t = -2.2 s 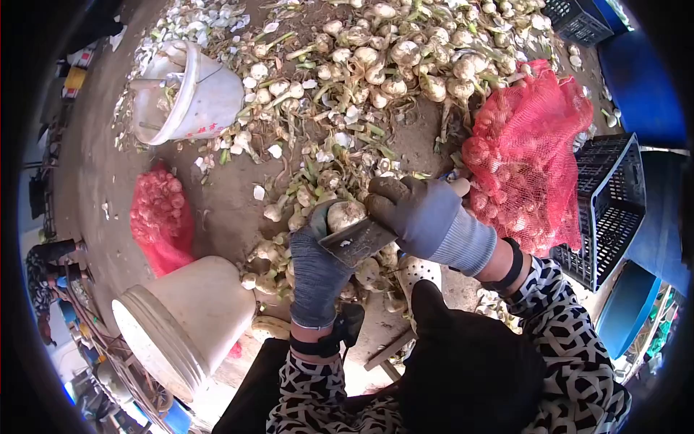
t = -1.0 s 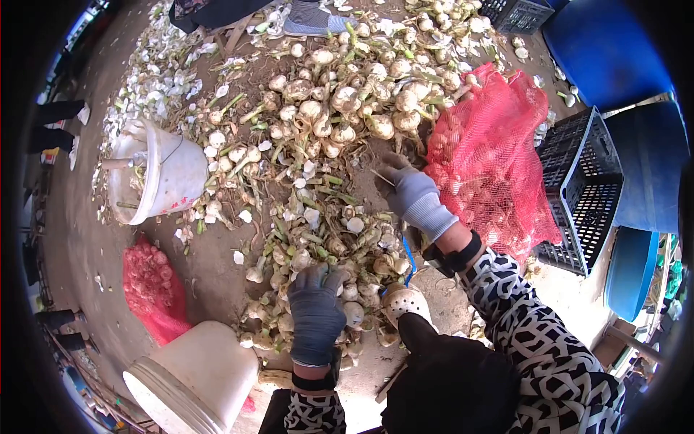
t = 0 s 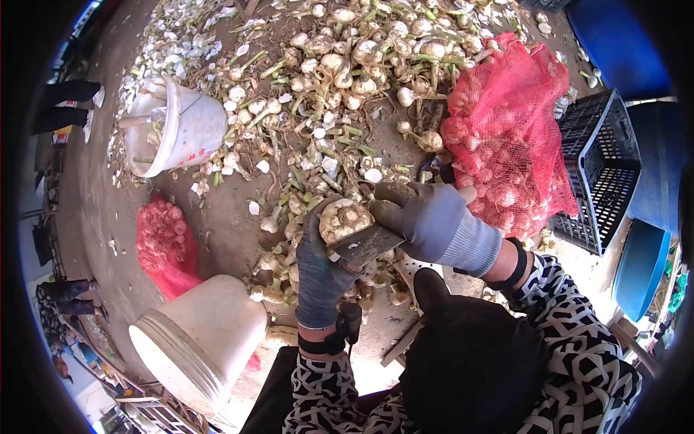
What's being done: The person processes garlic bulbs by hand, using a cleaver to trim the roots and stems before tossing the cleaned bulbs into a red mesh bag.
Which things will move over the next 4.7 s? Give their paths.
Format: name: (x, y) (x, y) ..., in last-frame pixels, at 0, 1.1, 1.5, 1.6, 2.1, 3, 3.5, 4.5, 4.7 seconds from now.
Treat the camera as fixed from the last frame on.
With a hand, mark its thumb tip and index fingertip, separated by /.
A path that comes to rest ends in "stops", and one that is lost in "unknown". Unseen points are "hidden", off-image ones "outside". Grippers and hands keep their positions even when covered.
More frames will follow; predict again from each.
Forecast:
metal cleaver: (367, 245) (403, 217) (386, 134) (380, 128) (368, 169) (365, 191) (294, 186) (348, 179) (370, 166)
garlic bulb: (344, 220) (370, 261) (339, 251) stops
garlic bulb: hidden hidden hidden hidden (204, 174) (225, 160) (249, 150) (294, 180) (282, 186)
left hand: (380, 246)/(335, 201) (399, 263)/(389, 239) (327, 255)/(318, 244) (319, 258)/(313, 248) (294, 252)/(283, 238) (242, 163)/(224, 161) (278, 181)/(276, 159) (331, 217)/(329, 197) (301, 223)/(311, 194)
right hand: (392, 226)/(382, 213) (409, 224)/(399, 213) (394, 151)/(397, 146) (395, 145)/(393, 139) (368, 197)/(368, 192) (367, 212)/(361, 209) (322, 174)/(311, 161) (355, 195)/(345, 185) (379, 186)/(372, 179)

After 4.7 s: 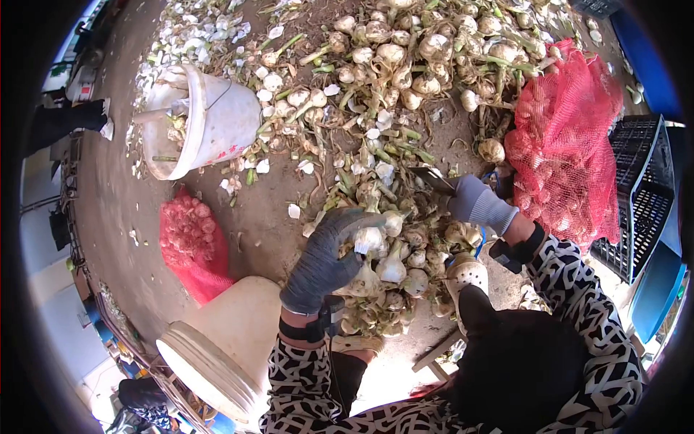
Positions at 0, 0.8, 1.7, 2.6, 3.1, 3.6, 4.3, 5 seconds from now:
metal cleaver: (434, 180) (367, 191) (426, 185) (385, 204) (435, 165) (432, 171) (381, 206) (429, 168)
garlic bulb: hidden (282, 108) (282, 108) (370, 189) (381, 217) (353, 195) hidden hidden
garlic bulb: hidden (305, 108) (305, 108) (305, 108) (305, 108) (305, 108) (362, 181) (394, 219)
left hand: (363, 250)/(377, 219) (351, 184)/(340, 163) (282, 124)/(269, 106) (381, 205)/(366, 187) (396, 232)/(388, 194) (312, 134)/(292, 120) (398, 207)/(362, 159) (415, 236)/(394, 189)
right hand: (443, 204)/(433, 193) (404, 192)/(391, 174) (421, 195)/(423, 187) (410, 200)/(402, 181) (419, 198)/(411, 191) (432, 190)/(426, 179) (415, 201)/(409, 182) (422, 201)/(418, 200)

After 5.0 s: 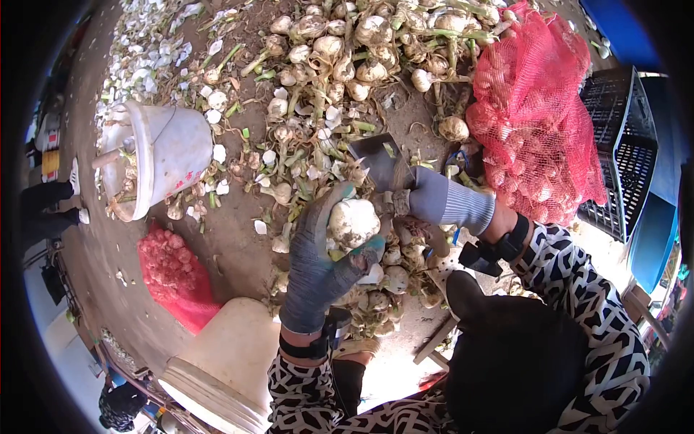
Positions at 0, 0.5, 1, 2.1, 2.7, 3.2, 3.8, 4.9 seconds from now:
metal cleaver: (382, 162) (394, 200) (381, 181) (368, 199) (376, 172) (392, 178) (393, 162) (402, 159)
garlic bulb: (354, 222) (371, 276) (337, 265) (337, 265) (337, 265) (337, 265) (337, 265) hidden
garlic bulb: (284, 133) (284, 133) (285, 137) (321, 207) (361, 239) (349, 227) (355, 220) hidden
garlic bulb: hidden hidden (276, 107) (276, 107) (276, 107) (276, 107) (276, 105) (376, 243)
left hand: (373, 242)/(343, 194) (378, 293)/(366, 254) (292, 147)/(265, 135) (322, 220)/(326, 188) (378, 263)/(369, 218) (365, 231)/(347, 205) (283, 107)/(282, 113) (383, 265)/(374, 212)
right hand: (379, 199)/(377, 197) (406, 216)/(400, 206) (382, 199)/(380, 190) (386, 206)/(370, 190) (398, 187)/(397, 175) (384, 214)/(366, 200) (396, 184)/(390, 171) (401, 186)/(400, 192)

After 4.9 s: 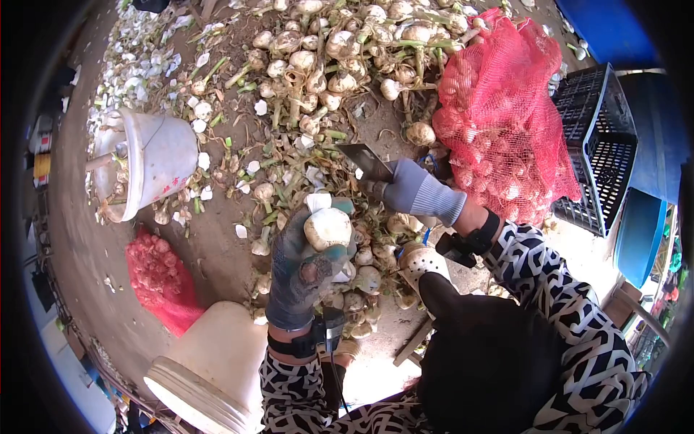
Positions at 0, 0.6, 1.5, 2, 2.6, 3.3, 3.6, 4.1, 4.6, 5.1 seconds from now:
metal cleaver: (365, 162) (375, 206) (344, 171) (345, 241) (382, 186) (325, 137) (354, 189) (348, 254) (372, 206) (383, 192)
garlic bulb: (327, 228) (344, 278) hidden hidden hidden hidden hidden hidden hidden hidden
garlic bulb: hidden hidden (314, 168) (320, 218) (343, 241) (398, 263) stops
garlic bulb: hidden hidden (352, 117) (352, 117) (352, 117) (333, 166) (323, 193) (332, 231) (347, 243) (374, 267)
left hand: (336, 249)/(334, 207) (337, 281)/(361, 250) (314, 212)/(309, 184) (347, 244)/(316, 220) (374, 257)/(354, 215) (350, 221)/(347, 211) (333, 198)/(328, 179) (364, 248)/(321, 212) (371, 263)/(344, 212) (387, 286)/(368, 237)
right hand: (364, 187)/(365, 192) (396, 220)/(383, 211) (368, 171)/(356, 157) (378, 224)/(369, 208) (373, 225)/(372, 226) (358, 147)/(355, 142) (360, 211)/(333, 206) (380, 238)/(368, 218) (391, 232)/(376, 220) (393, 202)/(397, 195)

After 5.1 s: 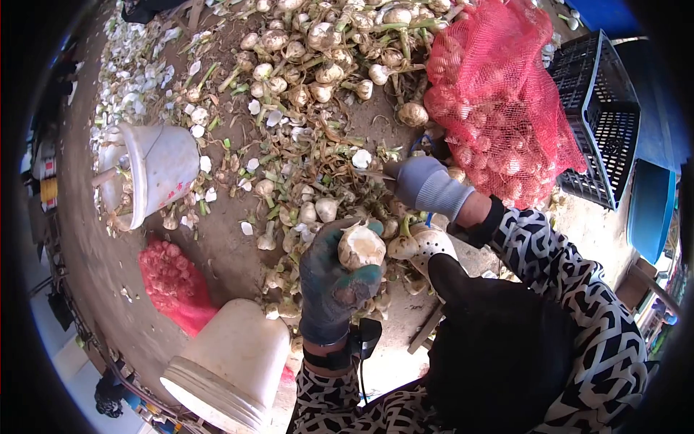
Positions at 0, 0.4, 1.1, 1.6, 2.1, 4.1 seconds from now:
metal cleaver: (378, 176) (383, 158) (324, 99) (345, 130) (341, 235) (336, 170)
garlic bulb: (361, 247) (358, 223) (342, 226) hidden hidden hidden
garlic bulb: hidden hidden hidden (311, 192) (321, 211) hidden
left hand: (375, 267)/(357, 219) (377, 248)/(350, 199) (329, 243)/(343, 215) (333, 207)/(303, 171) (358, 225)/(308, 193) (322, 195)/(311, 172)
right hand: (390, 185)/(393, 178) (369, 199)/(370, 211) (341, 110)/(340, 99) (335, 179)/(327, 178) (373, 217)/(354, 197) (356, 202)/(343, 200)

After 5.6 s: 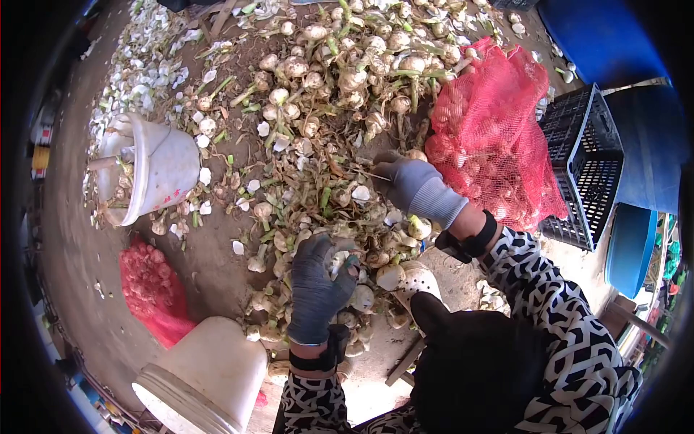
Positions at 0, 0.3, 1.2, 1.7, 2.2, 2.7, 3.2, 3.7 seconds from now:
metal cleaver: (372, 176) (329, 187) (347, 266) (385, 186) (393, 225) (388, 143) (370, 268) (362, 260)
garlic bulb: hidden hidden (332, 250) (350, 247) (355, 293) hidden hidden hidden
garlic bulb: hidden (411, 157) (411, 157) (411, 157) (411, 157) (383, 194) (348, 240) (341, 256)
left hand: (359, 265)/(347, 245) (326, 227)/(329, 219) (367, 263)/(337, 238) (378, 260)/(344, 222) (377, 294)/(370, 272) (351, 258)/(348, 232) (385, 276)/(350, 230) (383, 280)/(346, 242)
right hand: (378, 185)/(374, 177) (346, 192)/(344, 182) (370, 254)/(364, 235) (369, 230)/(365, 234) (403, 237)/(397, 229) (406, 162)/(410, 159) (396, 255)/(391, 238) (385, 230)/(383, 219)

